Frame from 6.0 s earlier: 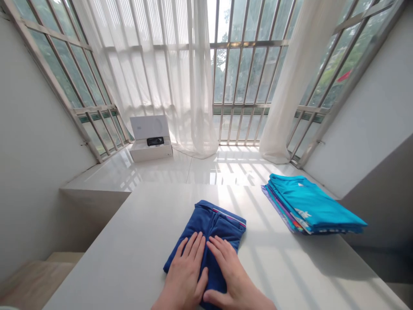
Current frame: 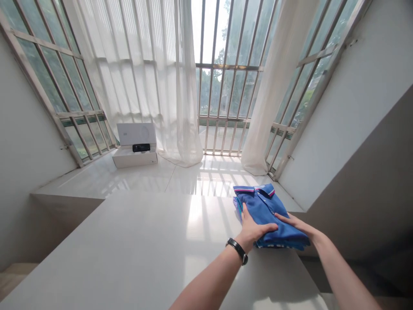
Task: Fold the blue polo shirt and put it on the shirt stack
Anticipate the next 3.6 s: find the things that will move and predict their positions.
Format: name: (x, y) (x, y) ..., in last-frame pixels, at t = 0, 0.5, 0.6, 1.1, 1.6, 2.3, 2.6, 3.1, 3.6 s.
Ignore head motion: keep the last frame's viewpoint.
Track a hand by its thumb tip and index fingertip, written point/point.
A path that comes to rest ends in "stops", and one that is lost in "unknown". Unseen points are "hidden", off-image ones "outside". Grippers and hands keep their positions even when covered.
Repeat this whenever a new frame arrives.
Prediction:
blue polo shirt: (266, 214) (238, 223) (225, 225) (152, 248) (150, 255) (149, 257) (150, 257) (165, 231) (247, 277)
stack of folded shirts: (270, 232) (240, 244) (227, 247) (153, 275) stops
right hand: (273, 211)/(269, 211) (242, 222)/(241, 214) (229, 224)/(230, 214) (162, 247)/(178, 236) (143, 233)/(158, 211) (153, 226)/(153, 218) (146, 227)/(156, 211) (201, 181)/(211, 163) (226, 200)/(227, 192)

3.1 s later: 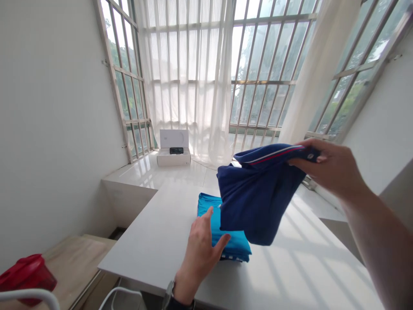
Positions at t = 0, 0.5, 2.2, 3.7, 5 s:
blue polo shirt: (261, 191) (319, 247) hidden (342, 226) (342, 226)
turquoise shirt with round emblem: (224, 227) (224, 227) hidden (265, 231) (265, 231)
turquoise shirt with white logo: hidden hidden (225, 225) (291, 222) (277, 214)
blue marathon shirt: hidden hidden hidden (231, 218) (299, 211)
left hand: (224, 234)/(214, 209) (217, 229)/(220, 220) (216, 216)/(219, 215) (218, 217)/(220, 220) (220, 222)/(223, 225)
right hand: (293, 156)/(293, 147) (287, 187)/(284, 183) unknown

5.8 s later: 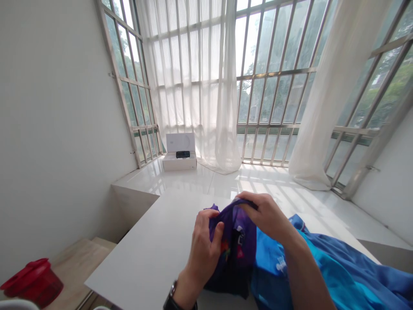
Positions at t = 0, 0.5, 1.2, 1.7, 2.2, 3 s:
purple patterned shirt: (231, 239) (310, 232) (338, 263) stops
dark navy shirt: (229, 282) (225, 251) (224, 238) (233, 233) (237, 247) (229, 242)
left hand: (218, 223)/(219, 215) (217, 242)/(220, 249) (223, 210)/(228, 211) (214, 224)/(206, 214) (223, 235)/(214, 214) (203, 228)/(206, 232)
right hand: (238, 201)/(234, 205) (323, 190)/(303, 180) (227, 215)/(228, 224) (237, 200)/(229, 203) (228, 212)/(229, 225) (239, 198)/(238, 210)

